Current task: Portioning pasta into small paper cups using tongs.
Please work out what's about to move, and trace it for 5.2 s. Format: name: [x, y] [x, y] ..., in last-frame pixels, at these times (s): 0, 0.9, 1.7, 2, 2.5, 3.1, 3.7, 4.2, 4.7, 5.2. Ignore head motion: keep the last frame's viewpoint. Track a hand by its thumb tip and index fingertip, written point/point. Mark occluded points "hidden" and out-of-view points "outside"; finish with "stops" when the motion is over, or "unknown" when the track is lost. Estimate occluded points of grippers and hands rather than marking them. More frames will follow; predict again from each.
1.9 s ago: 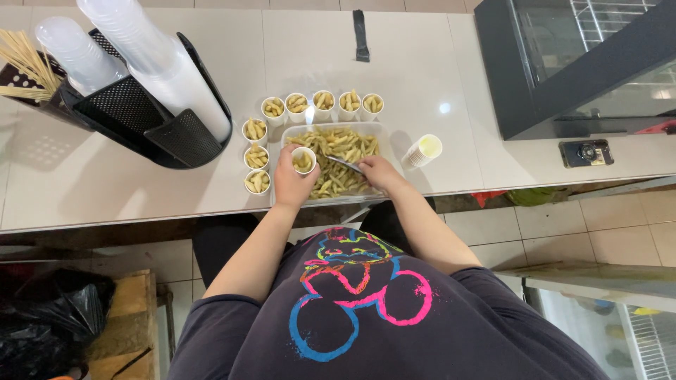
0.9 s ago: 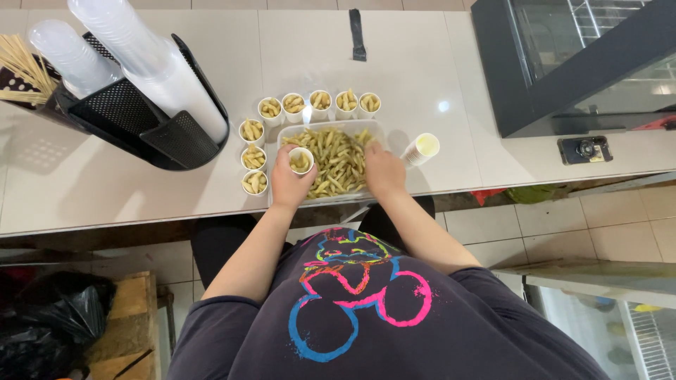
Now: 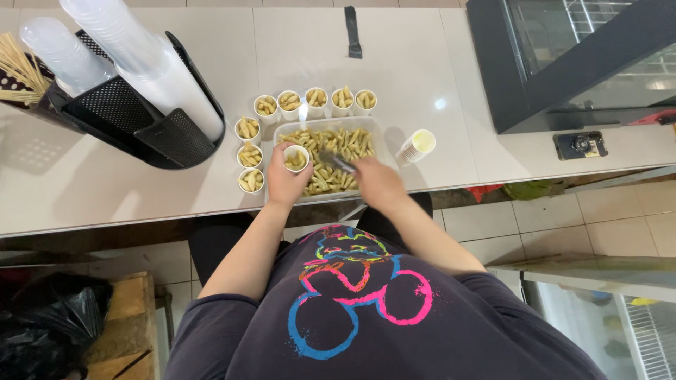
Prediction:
metal tongs: [339, 163] [361, 151] [328, 141] [336, 142] [321, 154] [345, 151] [342, 145] [327, 153] [358, 150] [352, 163]
right hand: [356, 173]/[354, 165] [374, 165]/[374, 161] [345, 156]/[341, 146] [352, 155]/[351, 146] [341, 170]/[338, 158] [358, 164]/[357, 153] [363, 161]/[359, 151] [347, 169]/[343, 156] [368, 158]/[366, 150] [376, 169]/[374, 169]

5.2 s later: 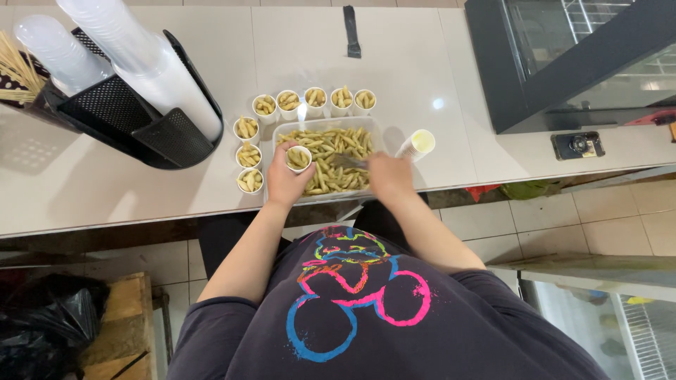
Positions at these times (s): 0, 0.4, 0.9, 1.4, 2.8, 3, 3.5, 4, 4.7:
metal tongs: [352, 163] [364, 183] [339, 184] [363, 182] [338, 160] [346, 157] [364, 141] [349, 173] [354, 158]
right hand: [376, 168]/[374, 168] [381, 175]/[381, 179] [346, 181]/[342, 180] [382, 175]/[383, 176] [351, 162]/[351, 167] [358, 158]/[355, 164] [378, 147]/[371, 154] [366, 181]/[361, 174] [369, 170]/[371, 160]

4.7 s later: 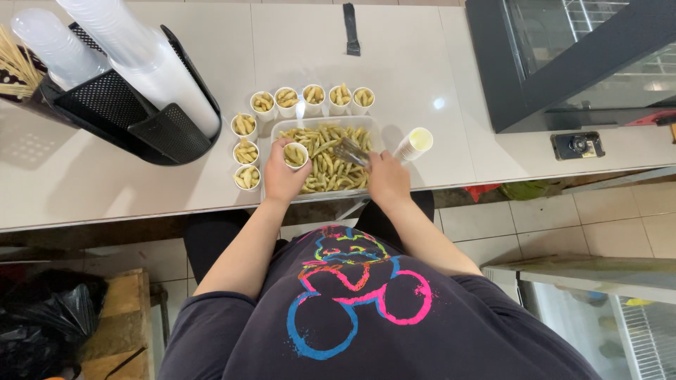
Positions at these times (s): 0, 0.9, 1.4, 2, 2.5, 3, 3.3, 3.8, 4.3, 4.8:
metal tongs: [354, 155] [332, 159] [317, 157] [344, 142] [326, 169] [363, 153] [337, 141] [325, 138] [327, 140] [310, 152]
right hand: [368, 167]/[371, 158] [356, 167]/[349, 156] [340, 170]/[334, 155] [363, 156]/[360, 144] [348, 184]/[336, 171] [381, 167]/[375, 153] [358, 155]/[351, 139] [347, 154]/[339, 138] [351, 161]/[342, 143] [344, 174]/[328, 153]

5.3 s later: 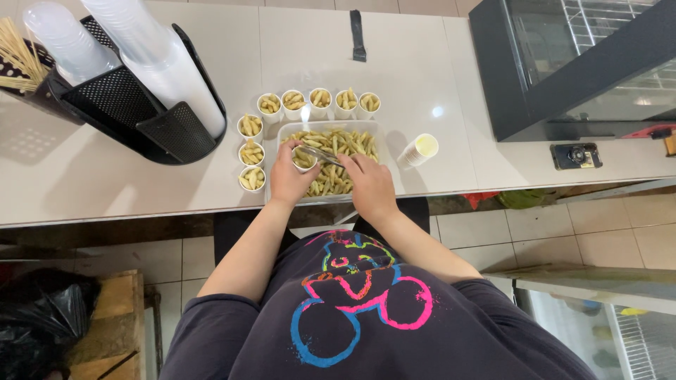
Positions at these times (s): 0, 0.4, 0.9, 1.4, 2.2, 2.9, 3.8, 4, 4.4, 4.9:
metal tongs: [322, 155] [326, 158] [346, 143] [346, 172] [345, 162] [349, 151] [340, 144] [319, 152] stops
right hand: [355, 177]/[340, 156] [352, 178]/[341, 157] [363, 166]/[360, 144] [368, 185]/[359, 174] [368, 179]/[361, 163] [367, 171]/[362, 154] [359, 165]/[354, 149] [342, 173]/[335, 157] stops

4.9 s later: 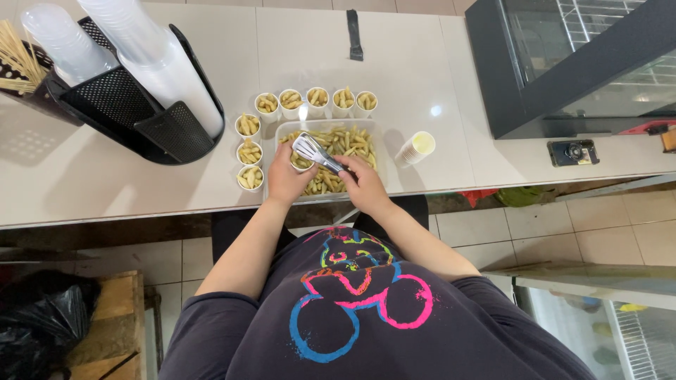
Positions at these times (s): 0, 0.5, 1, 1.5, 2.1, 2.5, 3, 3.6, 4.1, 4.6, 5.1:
metal tongs: [319, 154] [322, 162] [358, 149] [350, 177] [374, 170] [372, 181] [338, 185] [337, 162] [367, 143] [367, 152] [356, 167]
right hand: [341, 174]/[335, 159] [347, 177]/[339, 164] [372, 165]/[373, 151] [367, 185]/[360, 180] [395, 168]/[393, 171] [388, 175]/[388, 175] [346, 185]/[339, 184] [347, 164]/[348, 167] [378, 161]/[383, 158] [373, 164]/[371, 157] [378, 176]/[376, 174]

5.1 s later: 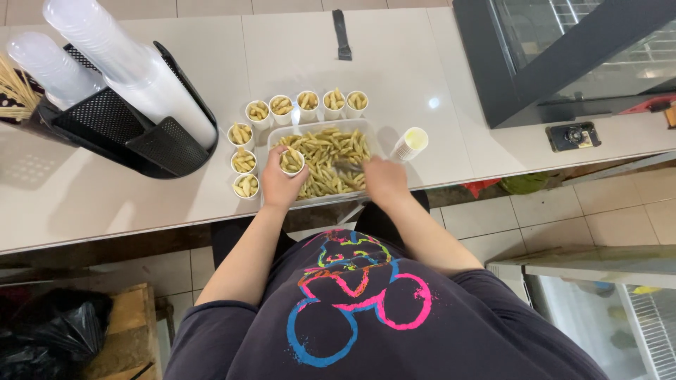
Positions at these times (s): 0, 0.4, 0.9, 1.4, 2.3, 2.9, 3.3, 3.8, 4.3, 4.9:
metal tongs: [351, 167] [338, 149] [338, 148] [331, 162] [320, 158] [365, 163] [363, 165] [353, 185] [334, 188] [338, 152]
right hand: [373, 175]/[371, 172] [350, 162]/[348, 156] [357, 161]/[351, 152] [355, 173]/[349, 162] [342, 169]/[333, 158] [387, 170]/[384, 169] [382, 164]/[381, 164] [368, 179]/[366, 182] [336, 184]/[336, 181] [352, 158]/[346, 161]

